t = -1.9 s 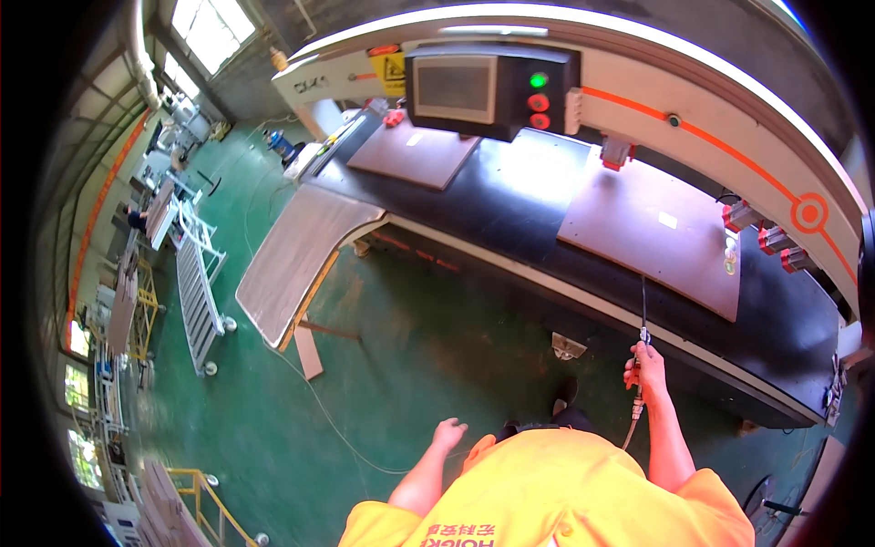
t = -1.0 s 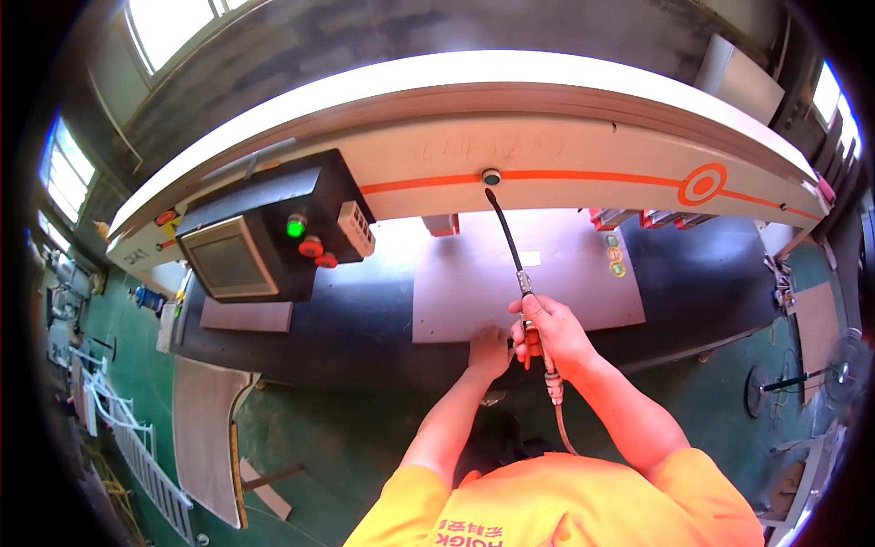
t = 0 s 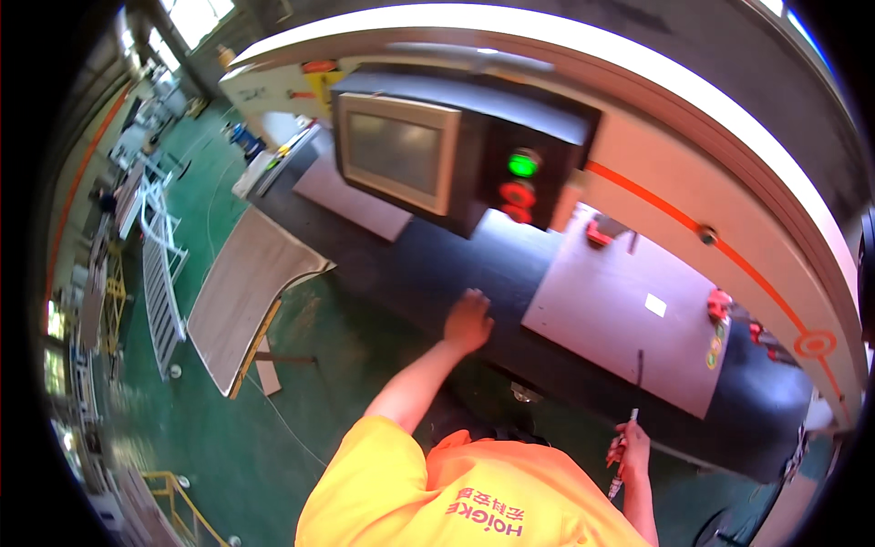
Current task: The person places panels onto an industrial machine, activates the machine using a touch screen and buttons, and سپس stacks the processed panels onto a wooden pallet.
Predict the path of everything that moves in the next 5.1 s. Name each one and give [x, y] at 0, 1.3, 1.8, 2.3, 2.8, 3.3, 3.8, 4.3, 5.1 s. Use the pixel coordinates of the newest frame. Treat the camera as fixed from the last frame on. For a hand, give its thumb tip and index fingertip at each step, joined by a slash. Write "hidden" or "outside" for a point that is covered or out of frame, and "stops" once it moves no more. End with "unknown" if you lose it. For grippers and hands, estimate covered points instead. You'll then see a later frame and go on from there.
air blow gun: [632, 424] [472, 290] [381, 294] [321, 317] [403, 333] [410, 345] [378, 340] [370, 338] [396, 464]
brown panel with white label: [349, 202] [349, 231] [276, 272] [254, 260] [332, 216] [348, 191] [358, 174] [358, 173] [367, 179]
left hand: [488, 321]/[484, 300] [381, 325]/[385, 331] [241, 352]/[249, 348] [260, 326]/[266, 318] [298, 275]/[301, 247] [327, 255]/[348, 231] [337, 222]/[360, 202] [344, 223]/[367, 200] [332, 360]/[353, 355]
right hand: [630, 422]/[618, 431] [467, 300]/[471, 307] [367, 306]/[374, 309] [312, 331]/[316, 334] [396, 331]/[396, 340] [402, 346]/[397, 353] [372, 339]/[367, 343] [363, 340]/[358, 343] [390, 459]/[383, 459]

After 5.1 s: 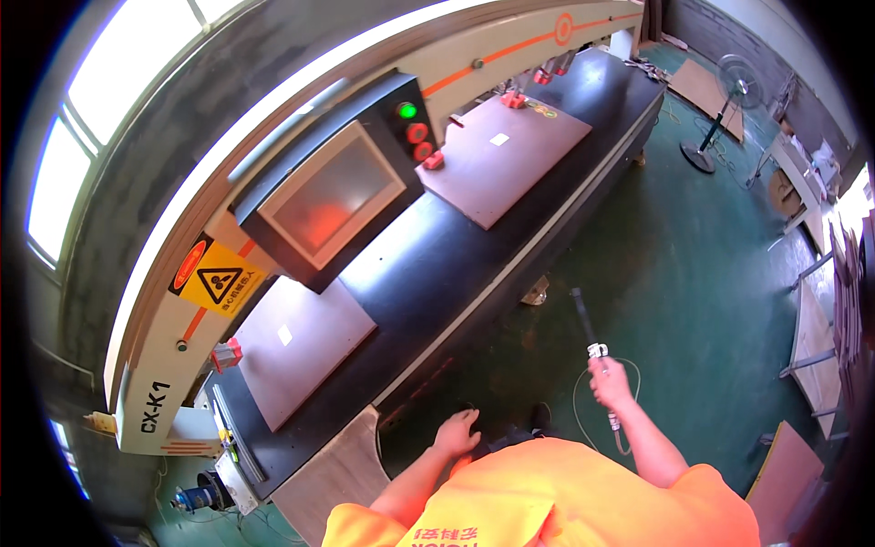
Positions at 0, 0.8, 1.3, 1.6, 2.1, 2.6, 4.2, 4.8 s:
air blow gun: [597, 356] [618, 350] [619, 349] [610, 347] [618, 333] [617, 339] [607, 334] [531, 346]
left hand: [475, 434]/[473, 411] [492, 463]/[477, 452] [480, 458]/[467, 447] [487, 459]/[475, 448] [486, 459]/[473, 450] [493, 457]/[479, 446] [453, 441]/[447, 439] [191, 346]/[190, 346]
right hand: [592, 360]/[592, 373] [614, 355]/[609, 368] [615, 352]/[610, 365] [606, 350]/[601, 362] [611, 337]/[606, 350] [611, 345]/[609, 357] [599, 341]/[595, 353] [536, 347]/[534, 359]

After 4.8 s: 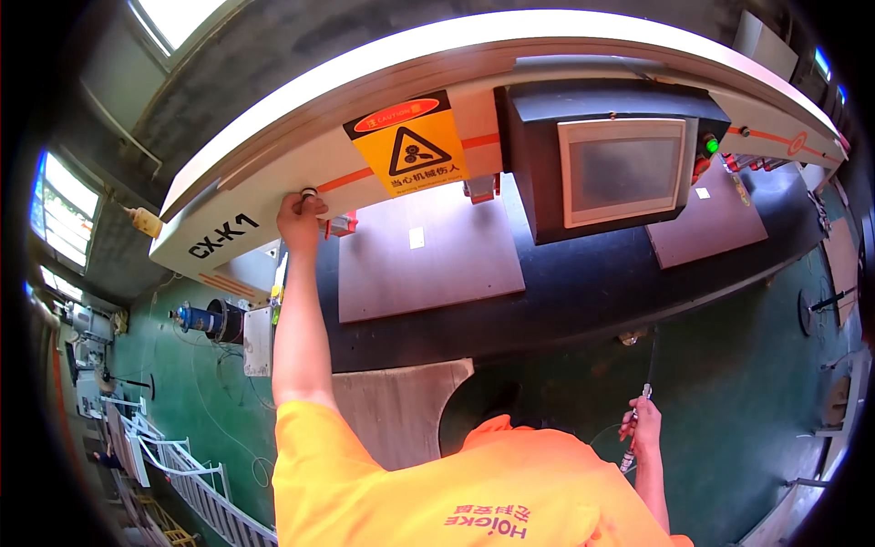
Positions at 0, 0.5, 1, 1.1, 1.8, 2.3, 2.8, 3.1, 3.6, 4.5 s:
air blow gun: [644, 397] [643, 380] [734, 395] [724, 398] [782, 268] [770, 225] [770, 225] hidden hidden hidden
large brown panel with round stickers: [706, 212] [706, 212] [707, 205] [706, 205] [702, 231] [723, 256] [759, 343] [738, 530] outside hidden
left hand: [312, 197]/[310, 196] [429, 261]/[431, 273] [656, 276]/[653, 256] [658, 268]/[654, 249] [640, 323]/[621, 323] [696, 384]/[685, 386] [764, 479]/[750, 495] [771, 528]/[756, 539] [738, 545]/outside outside
right hand: [643, 399]/[632, 406] [639, 386]/[631, 393] [724, 403]/[716, 414] [722, 403]/[718, 415] [774, 262]/[775, 269] [739, 224]/[737, 227] [729, 248]/[727, 256] [724, 345]/[706, 352] [630, 513]/[601, 512] outside

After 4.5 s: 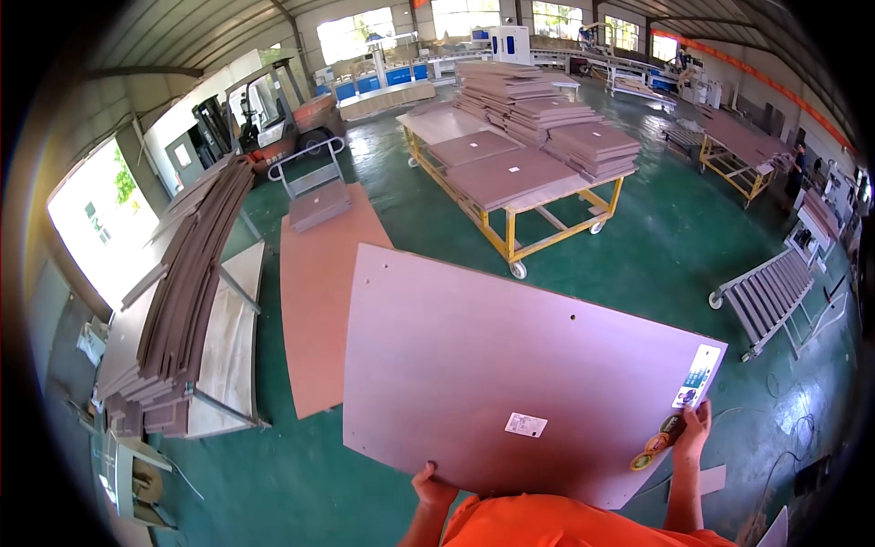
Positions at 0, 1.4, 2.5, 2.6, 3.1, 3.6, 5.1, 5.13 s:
large brown panel with round stickers: [520, 383] [395, 134] [351, 138] [355, 135] [395, 96] [468, 113] [501, 142] [503, 140]
left hand: [431, 467]/[439, 443] [379, 218]/[381, 222] [339, 189]/[338, 194] [334, 179]/[330, 184] [356, 124]/[360, 126] [433, 141]/[435, 146] [473, 182]/[477, 173] [478, 185]/[483, 176]
right hand: [689, 407]/[693, 390] [458, 157]/[455, 160] [362, 153]/[361, 156] [366, 145]/[366, 149] [434, 139]/[432, 140] [479, 170]/[478, 177] [480, 218]/[493, 216] [482, 221]/[493, 219]

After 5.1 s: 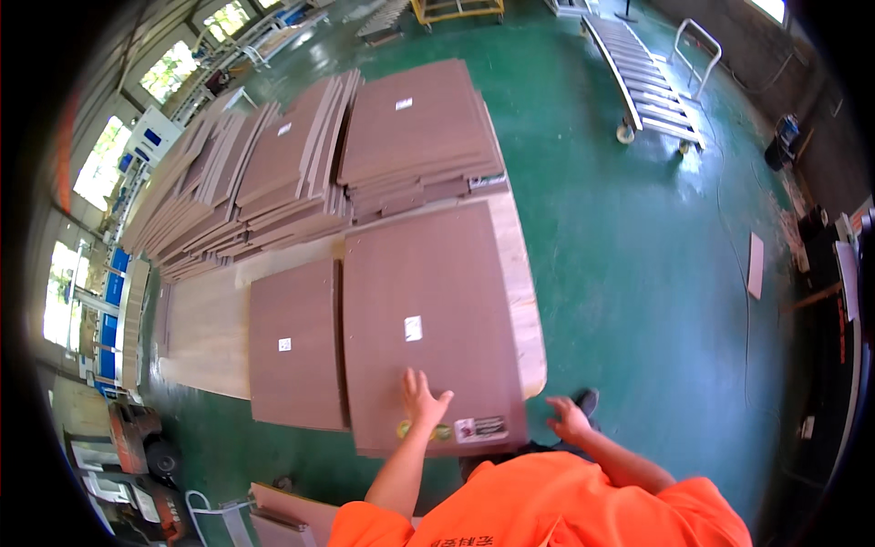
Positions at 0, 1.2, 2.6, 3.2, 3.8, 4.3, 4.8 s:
large brown panel with round stickers: [424, 328] [382, 341] stops
small brown panel with white label: [406, 112] [400, 119] [474, 242] [489, 383] [502, 532] outside [298, 544]
left hand: [450, 395]/[421, 373] [450, 153]/[444, 175] [512, 398]/[505, 386] [595, 495]/[595, 474] [610, 539]/[613, 529] outside [366, 546]/[370, 538]
right hand: [549, 424]/[548, 401] [665, 265]/[663, 264] [562, 168]/[543, 179] [478, 194]/[475, 230] [440, 491]/[435, 488] [367, 522]/[371, 522] [276, 515]/[276, 513]

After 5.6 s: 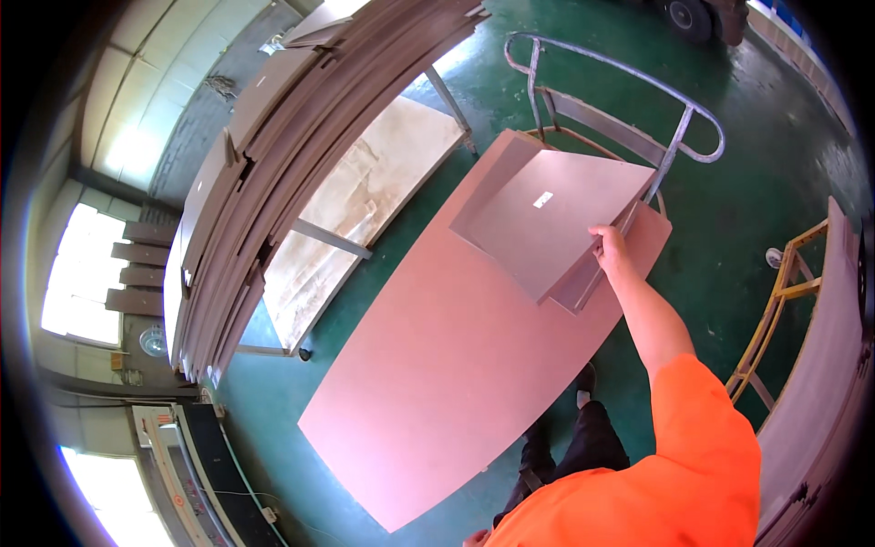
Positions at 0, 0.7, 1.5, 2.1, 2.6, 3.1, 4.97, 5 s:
left hand: [491, 532]/[491, 532] [470, 468]/[472, 467] [545, 467]/[546, 461] outside outside outside outside outside
right hand: [592, 228]/[597, 226] [594, 425]/[601, 426] outside outside outside outside outside outside

